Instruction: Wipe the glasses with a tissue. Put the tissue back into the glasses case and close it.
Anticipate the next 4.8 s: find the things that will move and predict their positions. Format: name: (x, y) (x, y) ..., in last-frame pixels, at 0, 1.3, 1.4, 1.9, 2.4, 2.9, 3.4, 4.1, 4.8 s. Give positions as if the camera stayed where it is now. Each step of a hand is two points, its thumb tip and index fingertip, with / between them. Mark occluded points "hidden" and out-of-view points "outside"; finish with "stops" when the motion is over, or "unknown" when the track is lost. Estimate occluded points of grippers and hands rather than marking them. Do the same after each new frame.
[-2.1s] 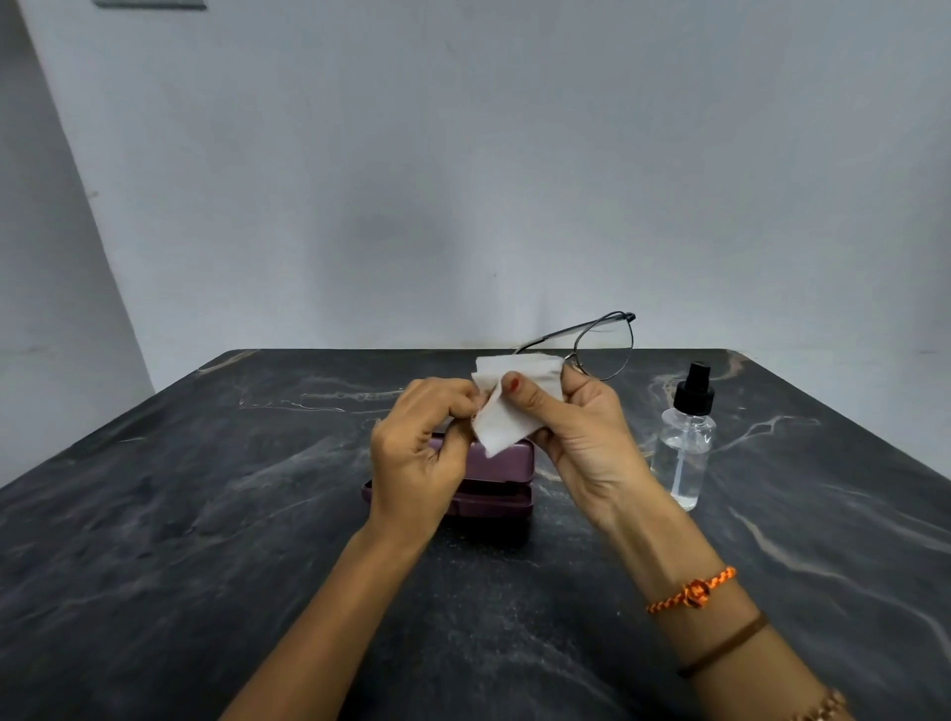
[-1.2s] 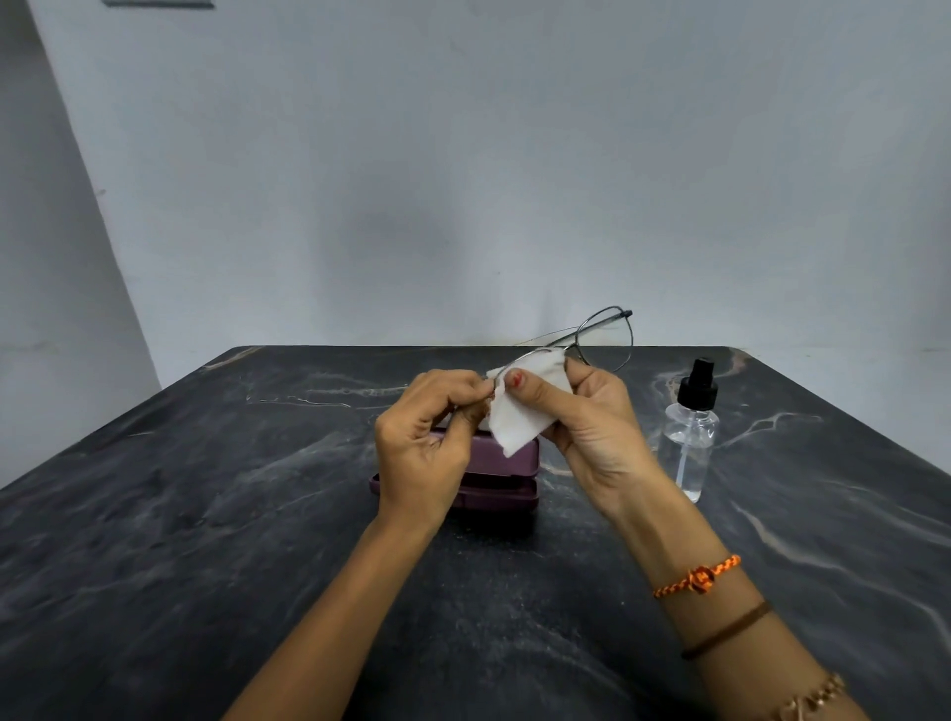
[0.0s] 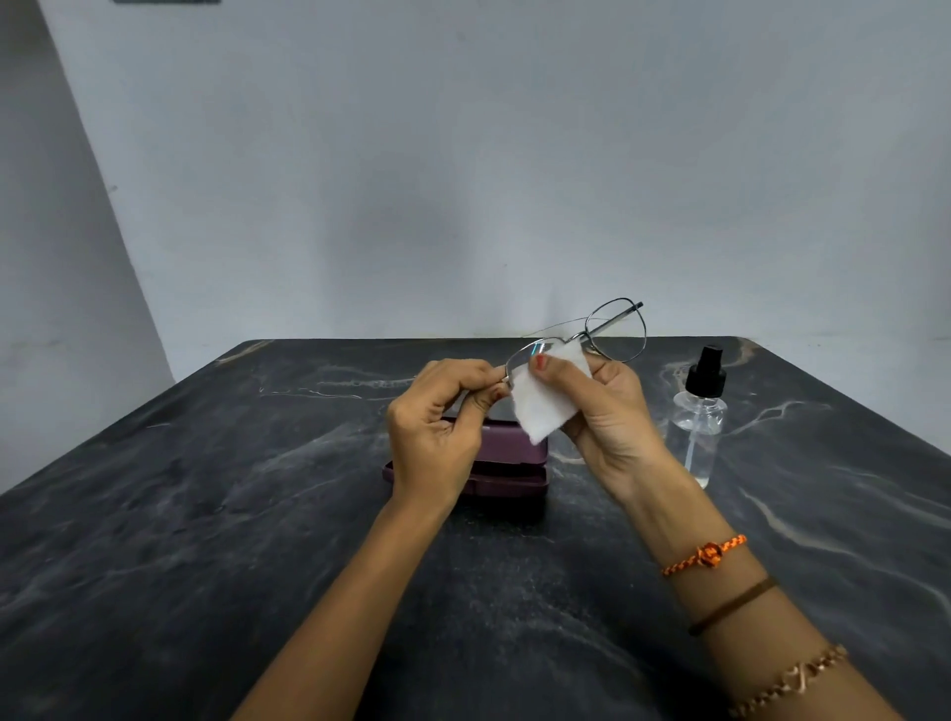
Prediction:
metal-framed eyeglasses: (575, 337) (550, 353) (555, 344) (556, 342) (510, 316) (510, 324) (519, 332) (569, 377) (550, 373)
white tissue: (545, 392) (530, 391) (535, 390) (541, 394) (564, 381) (584, 438) (572, 462) stops
left hand: (508, 377)/(496, 352) (469, 369)/(472, 364) (472, 369)/(473, 360) (468, 377)/(478, 367) (428, 355)/(433, 337) (431, 358)/(430, 341) (438, 361)/(425, 337) (464, 392)/(482, 380) (473, 377)/(460, 343)
right hand: (534, 364)/(526, 359) (520, 362)/(515, 366) (524, 367)/(518, 367) (529, 373)/(526, 381) (548, 361)/(553, 362) (594, 410)/(606, 383) (590, 447)/(588, 418) (630, 336)/(609, 332) (610, 347)/(595, 341)

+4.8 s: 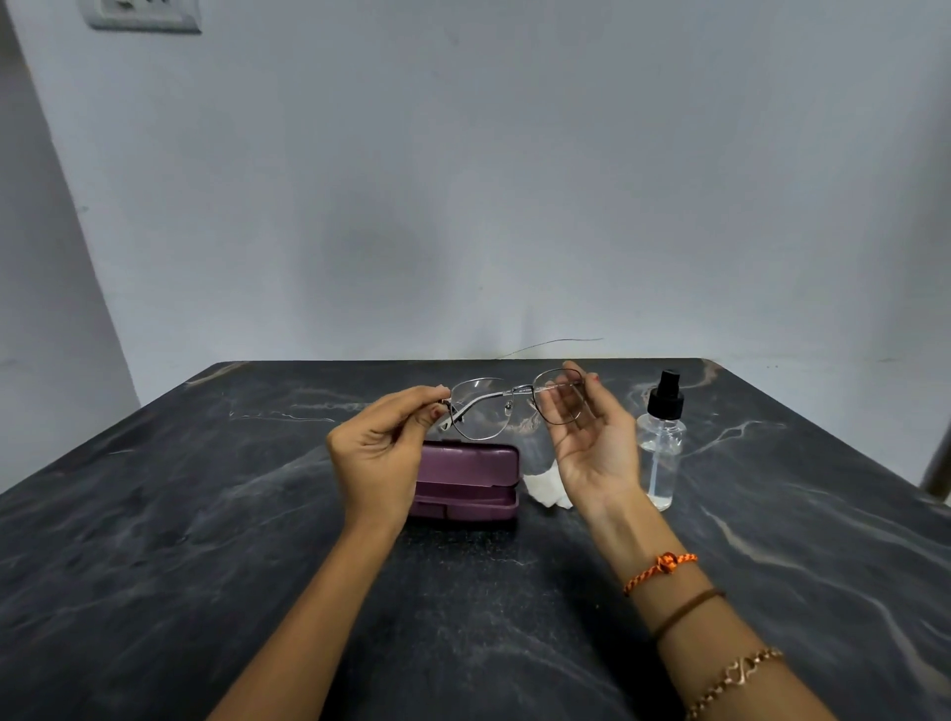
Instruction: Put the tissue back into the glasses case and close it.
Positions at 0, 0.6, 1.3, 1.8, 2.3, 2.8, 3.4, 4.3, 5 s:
metal-framed eyeglasses: (519, 397) (500, 393) (471, 400) (473, 411) (265, 491) (222, 526) (246, 534) (240, 543) (240, 543)
left hand: (444, 401)/(430, 369) (427, 397)/(429, 382) (397, 398)/(393, 386) (401, 405)/(395, 393) (202, 462)/(194, 442) (160, 510)/(157, 483) (154, 534)/(152, 477) (152, 484)/(166, 467) (487, 506)/(492, 507)
right hand: (576, 371)/(562, 365) (563, 373)/(554, 369) (538, 382)/(539, 371) (543, 395)/(555, 387) (358, 478)/(358, 469) (317, 497)/(305, 493) (330, 494)/(318, 487) (322, 480)/(330, 457) (564, 449)/(557, 424)

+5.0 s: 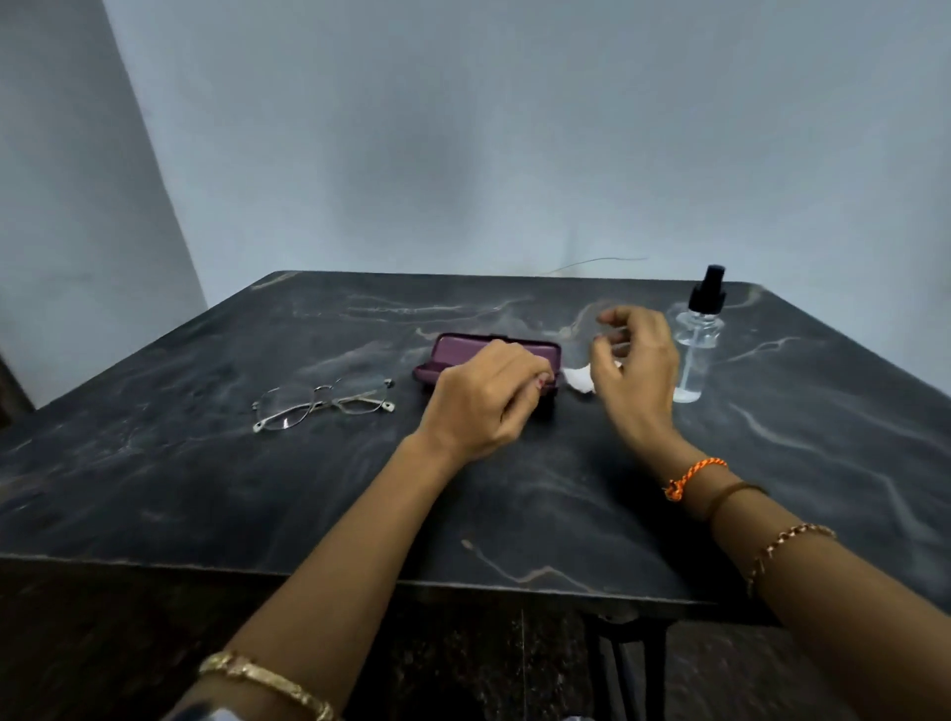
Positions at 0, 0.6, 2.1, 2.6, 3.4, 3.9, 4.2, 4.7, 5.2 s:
white tissue: (580, 379) (583, 375) (531, 329) (504, 341) (515, 340) (503, 343) (496, 351) (484, 368) (502, 378)
left hand: (534, 372)/(538, 378) (501, 359)/(506, 359) (498, 340)/(491, 321) (494, 334)/(504, 331) (489, 334)/(504, 325) (440, 328)/(440, 325) (435, 327)/(435, 327) (427, 347)/(427, 352) (452, 354)/(451, 356)
right hand: (604, 338)/(599, 316) (595, 362)/(601, 340) (554, 321)/(560, 308) (526, 335)/(529, 318) (526, 329)/(529, 320) (552, 332)/(552, 338) (539, 346)/(544, 349) (530, 356)/(533, 364) (559, 363)/(563, 371)

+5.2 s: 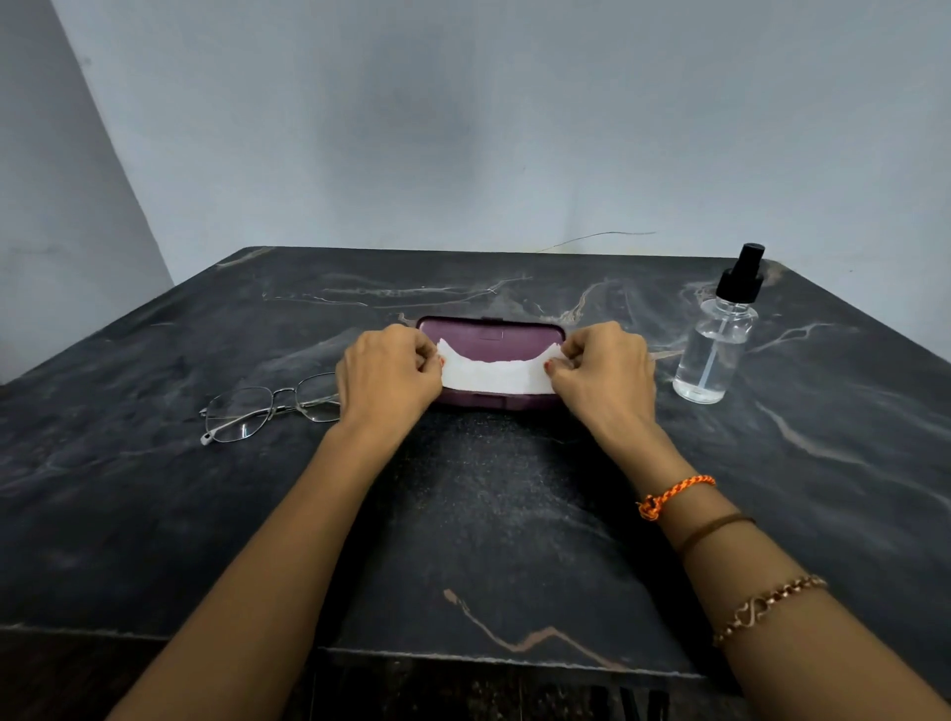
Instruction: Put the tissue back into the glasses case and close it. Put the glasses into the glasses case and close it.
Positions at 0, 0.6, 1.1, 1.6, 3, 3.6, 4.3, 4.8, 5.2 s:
white tissue: (496, 375) (504, 389) (512, 391) (515, 392) (523, 400) (523, 399) (527, 407) stops
left hand: (438, 347)/(437, 348) (440, 373)/(442, 371) (447, 399)/(453, 382) (455, 394)/(461, 383) (475, 383)/(482, 379) (472, 379)/(482, 363) (426, 330)/(445, 300) (202, 367)/(205, 364) (185, 387)/(218, 389)
right hand: (563, 356)/(566, 366) (573, 366)/(569, 371) (573, 377)/(565, 367) (560, 397)/(567, 391) (581, 392)/(550, 386) (596, 378)/(550, 375) (540, 335)/(545, 283) (415, 421)/(399, 371) (380, 398)/(378, 362)

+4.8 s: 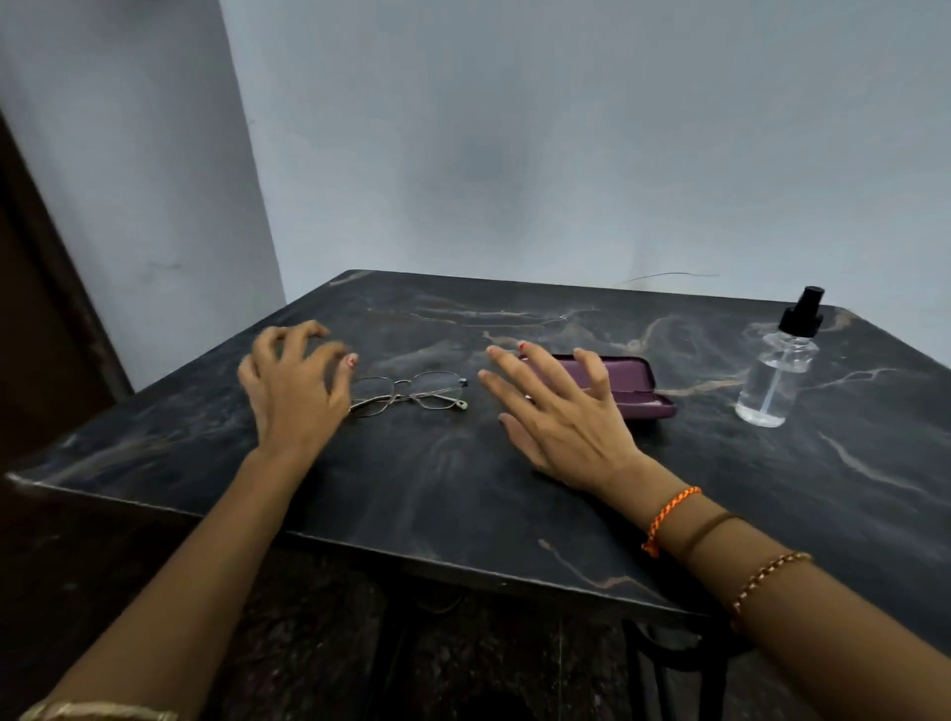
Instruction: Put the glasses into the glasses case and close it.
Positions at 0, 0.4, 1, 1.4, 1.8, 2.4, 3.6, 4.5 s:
metal-framed eyeglasses: (403, 394) (403, 394) (401, 396) (403, 399) (404, 380) (622, 361) (594, 386) (597, 393)
left hand: (347, 357)/(346, 356) (327, 373)/(348, 378) (322, 392)/(350, 387) (338, 399)/(351, 389) (330, 388)/(342, 382) (537, 367)/(552, 359) (522, 384)/(528, 374) (528, 389)/(535, 367)
right hand: (509, 413)/(498, 372) (475, 396)/(473, 367) (476, 393)/(467, 377) (478, 391)/(478, 387) (487, 394)/(480, 390) (682, 360)/(678, 353) (656, 387)/(648, 397) (649, 389)/(646, 398)

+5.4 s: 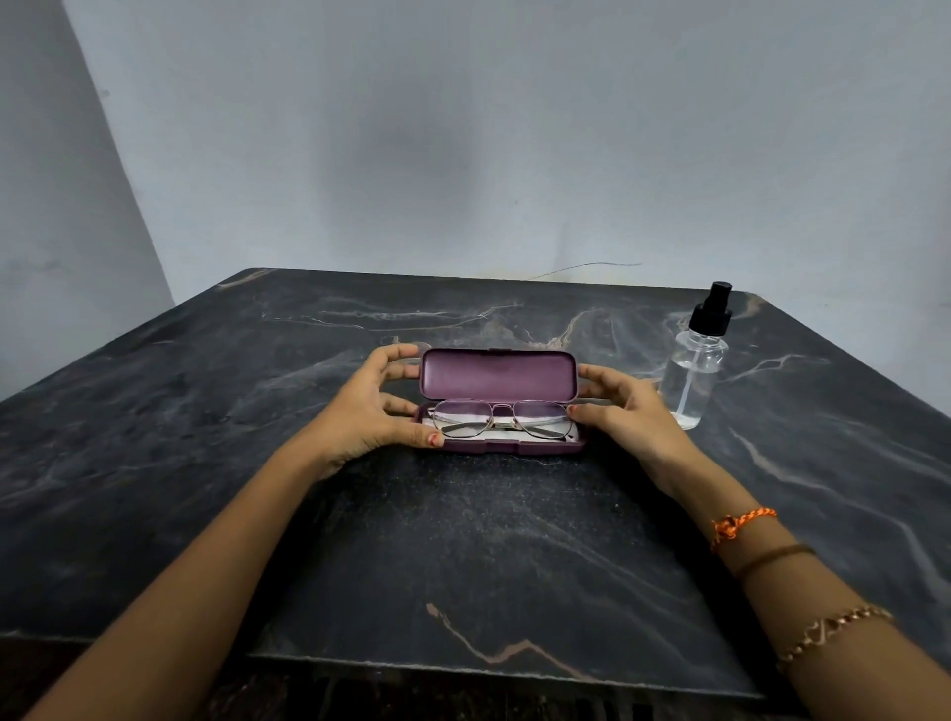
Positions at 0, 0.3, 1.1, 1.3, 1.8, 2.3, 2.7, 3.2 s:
left hand: (443, 440)/(429, 347) (443, 446)/(421, 332) (447, 431)/(441, 339) (451, 433)/(452, 356) (452, 445)/(458, 378) (451, 446)/(460, 381) stops
right hand: (565, 414)/(561, 369) (557, 403)/(563, 350) (533, 451)/(562, 352) (535, 448)/(565, 374) (533, 446)/(543, 390) (534, 447)/(543, 393) (532, 449)/(539, 397) (532, 450)/(534, 396)

